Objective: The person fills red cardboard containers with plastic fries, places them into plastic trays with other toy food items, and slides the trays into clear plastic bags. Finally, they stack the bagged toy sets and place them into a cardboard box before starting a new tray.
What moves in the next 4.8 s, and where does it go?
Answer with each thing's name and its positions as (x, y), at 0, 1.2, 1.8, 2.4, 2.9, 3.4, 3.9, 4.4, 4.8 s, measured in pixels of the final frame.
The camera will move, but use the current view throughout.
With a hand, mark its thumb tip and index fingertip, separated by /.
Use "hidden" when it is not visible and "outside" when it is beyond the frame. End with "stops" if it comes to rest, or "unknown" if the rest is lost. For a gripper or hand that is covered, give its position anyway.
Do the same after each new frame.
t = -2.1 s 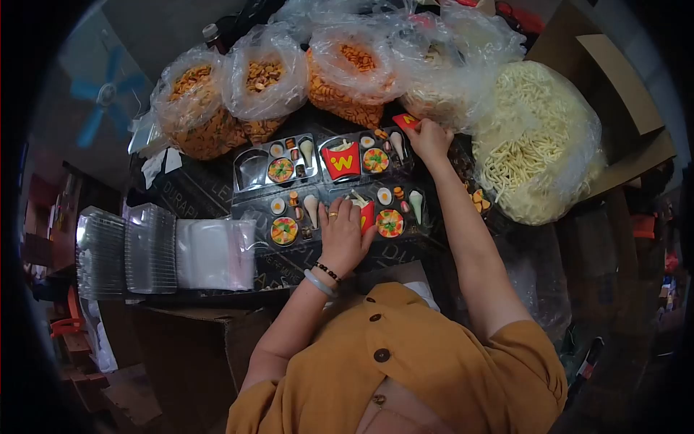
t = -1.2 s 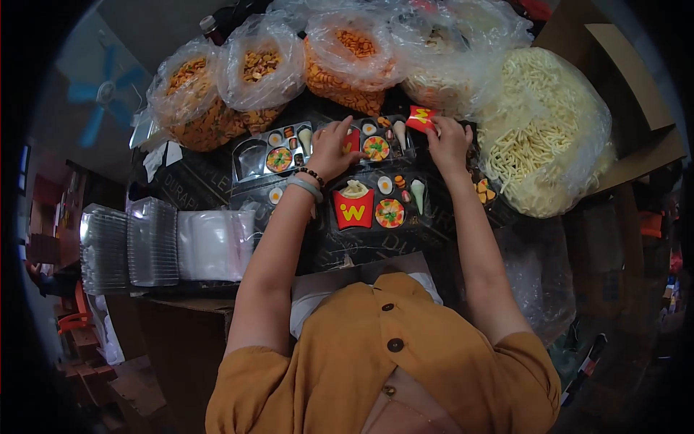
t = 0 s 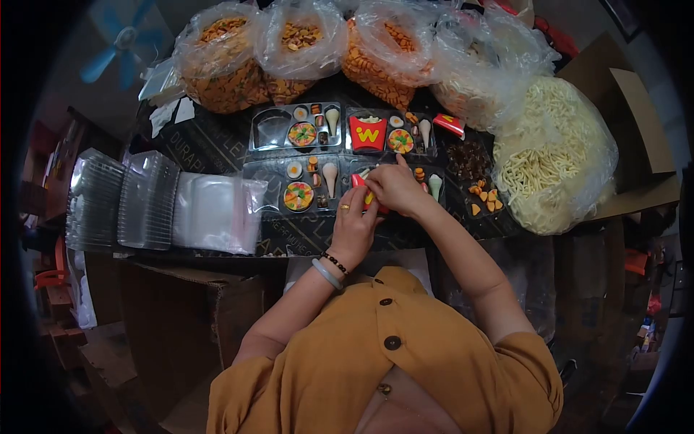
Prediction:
red cardboard fry container: (449, 125) (449, 125) (449, 125) (449, 125) (442, 148) (459, 185) (466, 199) (489, 191) (507, 179)
red cardboard fry container: (364, 192) (364, 190) (371, 188) stops
left hand: (377, 219)/(377, 197) (380, 216)/(378, 193) (378, 210)/(379, 185) (384, 211)/(381, 186) (419, 150)/(407, 133) (457, 181)/(453, 165) (465, 192)/(463, 177) (487, 183)/(488, 170) (508, 170)/(507, 160)
right hand: (368, 183)/(371, 184) (377, 179)/(377, 176) (371, 174)/(377, 173) (385, 133)/(391, 114) (458, 160)/(461, 140) (530, 158)/(530, 148) (535, 143)/(541, 136) (510, 170)/(516, 170) (537, 165)/(536, 161)

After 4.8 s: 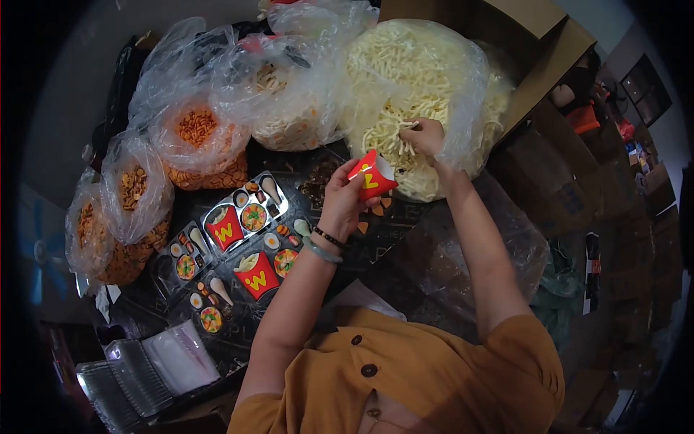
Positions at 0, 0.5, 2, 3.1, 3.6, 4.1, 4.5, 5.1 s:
red cardboard fry container: (373, 176) (381, 157) (367, 170) (349, 204) (263, 263) (158, 312) (168, 280) (159, 281)
bunch of plastic fries: (407, 136) (395, 146) (378, 154) (364, 193) hidden hidden hidden (153, 272)
left hand: (361, 172)/(358, 160) (374, 153)/(371, 142) (363, 156)/(359, 151) (351, 195)/(342, 183) (269, 256)/(253, 249) (154, 310)/(152, 303) (170, 283)/(154, 273) (194, 286)/(181, 271)
right hand: (401, 133)/(400, 127) (396, 159)/(394, 152) (409, 123)/(407, 121) (362, 177)/(357, 161) (279, 253)/(277, 253) (165, 307)/(168, 303) (163, 272)/(167, 270) (227, 231)/(226, 227)

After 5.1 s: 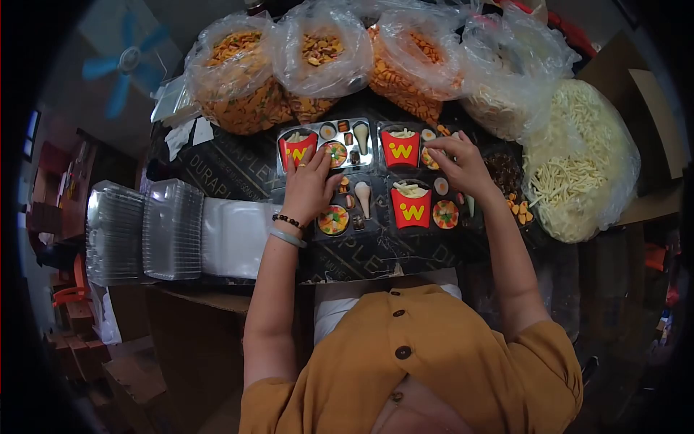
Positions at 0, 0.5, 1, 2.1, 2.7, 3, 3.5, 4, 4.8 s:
stack of red cardboard containers: hidden hidden hidden (487, 21) (487, 21) (487, 21) (484, 18) (485, 5) (521, 51)
left hand: (336, 178)/(328, 156) (318, 162)/(312, 142) (304, 159)/(300, 139) (347, 244)/(329, 216) (334, 247)/(321, 229) (334, 246)/(322, 229) unknown
right hand: (433, 154)/(428, 149) (538, 170)/(536, 164) (525, 187)/(523, 180) (432, 238)/(441, 197) (539, 58)/(546, 51) (522, 29)/(530, 22) (497, 32)/(497, 25) (507, 25)/(504, 16) (550, 85)/(546, 70)

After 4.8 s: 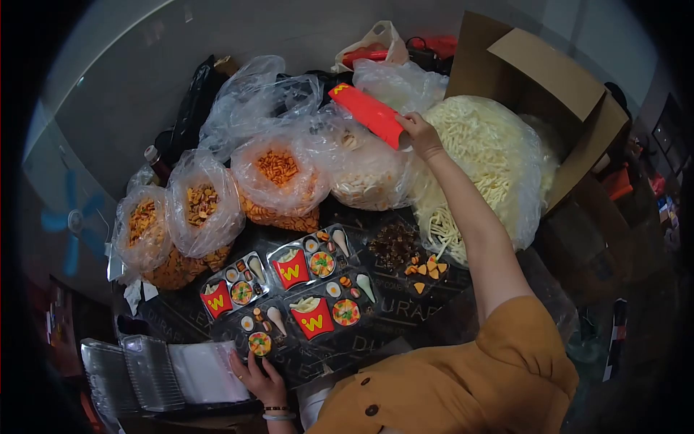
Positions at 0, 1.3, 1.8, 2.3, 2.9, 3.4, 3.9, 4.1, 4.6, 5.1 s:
red cardboard fry container: hidden (377, 281) (407, 282) (435, 252) (446, 231) (442, 237) (435, 231) (438, 237) (436, 244) (434, 258)
bunch of plastic fries: hidden hidden hidden (462, 212) (453, 218) (454, 226) (447, 231) (447, 231) (444, 243) (440, 256)
left hand: (260, 363)/(250, 354) (352, 308)/(342, 288) (400, 281)/(394, 266) (424, 246)/(423, 239) (443, 224)/(438, 216) (441, 227)/(435, 222) (438, 222)/(428, 219) (438, 226)/(435, 221) (443, 236)/(431, 228) (431, 247)/(430, 241)
right hand: (410, 129)/(400, 117) (390, 276)/(386, 277) (432, 216)/(442, 208) (467, 192)/(462, 191) (450, 232)/(452, 226) (448, 212)/(443, 204) (442, 233)/(436, 226) (442, 233)/(442, 218) (449, 239)/(447, 234) (444, 241)/(439, 239)

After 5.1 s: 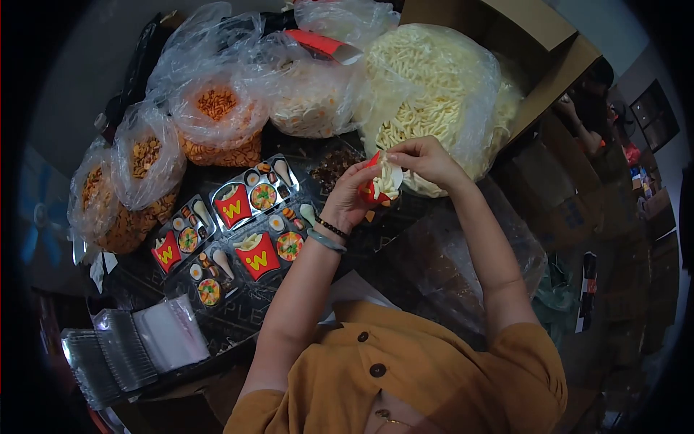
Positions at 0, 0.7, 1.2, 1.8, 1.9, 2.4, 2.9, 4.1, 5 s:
red cardboard fry container: (381, 180) (329, 210) (201, 304) (175, 323) (174, 321) (177, 314) (179, 316) (185, 302) (177, 313)
bunch of plastic fries: (387, 177) hidden hidden (180, 307) (179, 303) (176, 297) (179, 297) (184, 289) hidden
left hand: (375, 166)/(376, 162) (336, 201)/(323, 192) (201, 298)/(192, 294) (163, 328)/(163, 320) (163, 326)/(163, 317) (168, 320)/(165, 312) (175, 319)/(168, 316) (194, 306)/(178, 295) (192, 305)/(175, 297)
right hand: (390, 160)/(386, 159) (341, 205)/(338, 197) (217, 302)/(209, 299) (177, 321)/(170, 318) (181, 320)/(176, 317) (173, 308)/(168, 306) (177, 311)/(176, 307) (236, 250)/(234, 241) (244, 256)/(255, 252)

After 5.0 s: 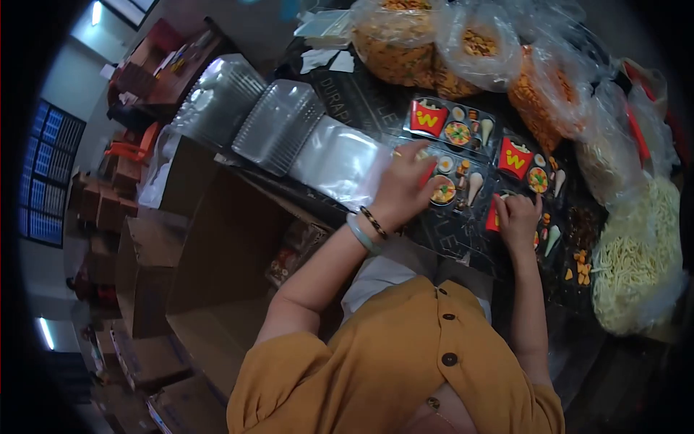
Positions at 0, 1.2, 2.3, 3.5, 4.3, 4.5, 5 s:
clear plastic tray lid: (278, 125) (279, 125) (460, 180) (442, 173) (432, 175) stops
left hand: (439, 182)/(434, 161) (281, 124)/(274, 129) (385, 151)/(391, 137) (402, 184)/(407, 169) (405, 195)/(411, 183) stops
right hand: (497, 199)/(504, 207) (515, 195)/(523, 194) (531, 177)/(542, 168) (471, 171)/(471, 165) (439, 146)/(440, 141) (398, 145)/(399, 143) (401, 153)/(410, 157)

